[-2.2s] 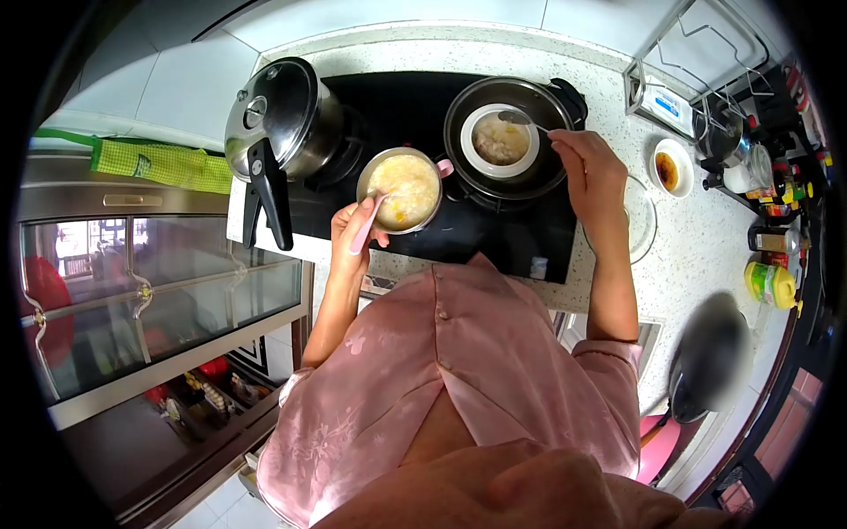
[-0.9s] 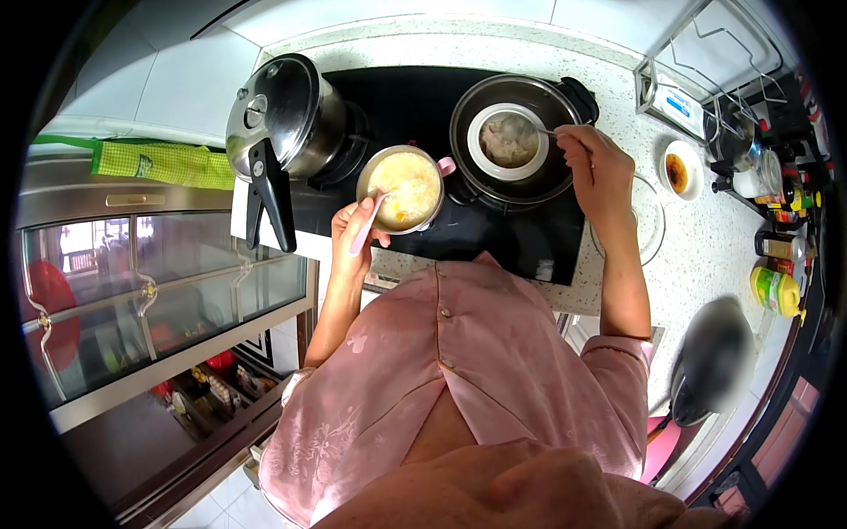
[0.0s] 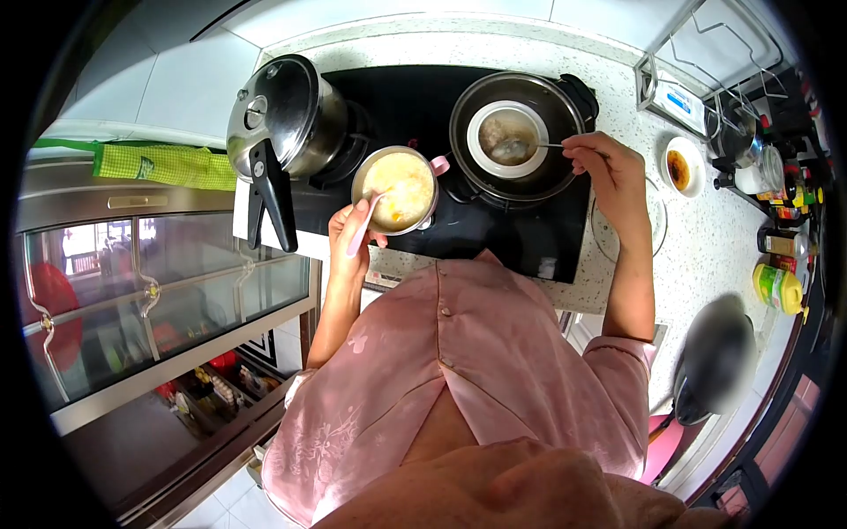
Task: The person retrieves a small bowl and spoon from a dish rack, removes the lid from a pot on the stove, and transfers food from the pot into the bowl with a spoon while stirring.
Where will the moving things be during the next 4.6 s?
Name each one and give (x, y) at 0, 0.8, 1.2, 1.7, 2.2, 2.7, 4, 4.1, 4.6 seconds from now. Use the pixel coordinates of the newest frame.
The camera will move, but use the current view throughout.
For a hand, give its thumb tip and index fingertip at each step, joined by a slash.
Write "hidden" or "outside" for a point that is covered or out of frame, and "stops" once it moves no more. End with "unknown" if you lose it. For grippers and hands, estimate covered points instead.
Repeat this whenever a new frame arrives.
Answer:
small steel bowl with pink handles: (396, 189) (393, 190) (394, 190) (393, 193) (408, 189) (430, 182) (387, 194) stops
pink plastic spoon: (364, 225) (362, 225) (361, 225) (362, 228) (373, 226) (393, 218) (355, 230) stops
long metal spoon: (536, 145) (535, 146) (544, 137) (540, 135) (553, 133) (467, 180) (523, 150) stops
left hand: (359, 200)/(380, 209) (357, 200)/(378, 208) (359, 199)/(380, 207) (358, 204)/(378, 212) (371, 198)/(386, 216) (395, 189)/(401, 216) (350, 205)/(369, 216) stops
right hand: (581, 147)/(572, 142) (560, 119)/(555, 131) (592, 115)/(576, 128) (580, 114)/(572, 126) (621, 123)/(599, 127) (555, 203)/(538, 192) (548, 153)/(550, 153) (547, 156)/(548, 156) (543, 146)/(545, 149)

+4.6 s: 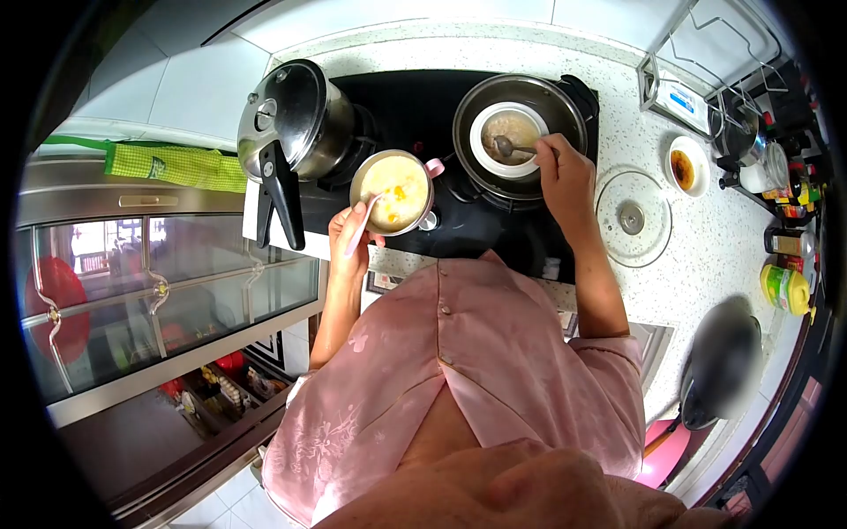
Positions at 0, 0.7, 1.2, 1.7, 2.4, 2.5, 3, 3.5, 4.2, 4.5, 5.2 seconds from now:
small steel bowl with pink handles: (392, 192) (385, 206) (379, 225) (384, 232) (381, 234) (381, 235) (384, 231) (390, 222) (399, 218) (402, 217) (408, 214)
pink plastic spoon: (361, 226) (356, 240) (354, 260) (356, 267) (353, 267) (352, 267) (356, 260) (359, 254) (366, 247) (369, 246) (373, 242)
long metal spoon: (521, 149) (556, 145) (539, 146) (547, 151) (542, 155) (547, 153) (521, 153) (516, 156) (515, 176) (519, 174) (528, 168)
left hand: (357, 203)/(376, 212) (350, 219)/(370, 225) (346, 238)/(368, 242) (351, 244)/(373, 252) (350, 245)/(369, 256) (349, 245)/(367, 256) (352, 239)/(370, 252) (355, 230)/(368, 252) (364, 225)/(376, 249) (367, 222)/(380, 246) (372, 218)/(386, 240)
right hand: (542, 144)/(544, 147) (613, 143)/(596, 147) (578, 143)/(564, 143) (606, 151)/(588, 151) (601, 153)/(584, 156) (610, 156)/(592, 157) (546, 161)/(544, 157) (540, 187)/(538, 177) (539, 202)/(537, 192) (541, 204)/(538, 194) (566, 196)/(562, 181)

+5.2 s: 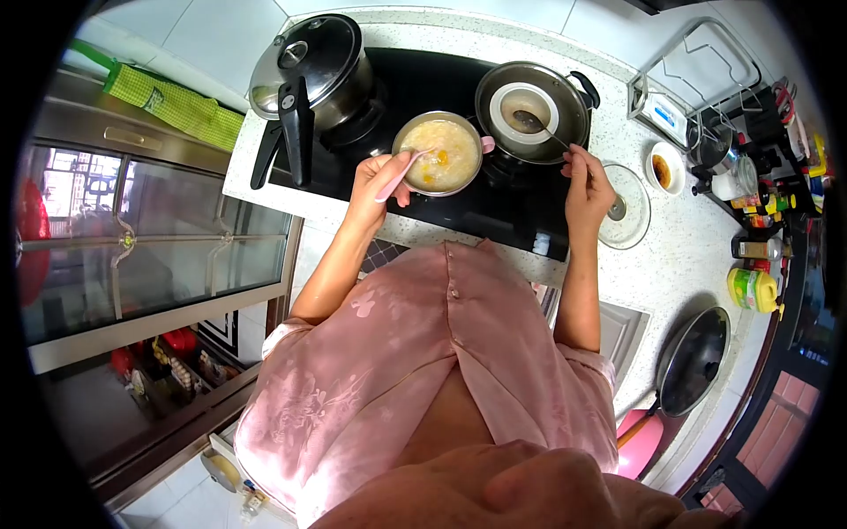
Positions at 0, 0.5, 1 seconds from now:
small steel bowl with pink handles: (438, 153) (442, 157) (475, 165)
pink plastic spoon: (397, 177) (400, 183) (432, 195)
long metal spoon: (547, 132) (554, 123) (522, 178)
left hand: (402, 152)/(410, 178) (406, 156)/(412, 182) (439, 171)/(450, 181)
right hand: (578, 158)/(574, 147) (590, 152)/(584, 142) (552, 202)/(554, 195)

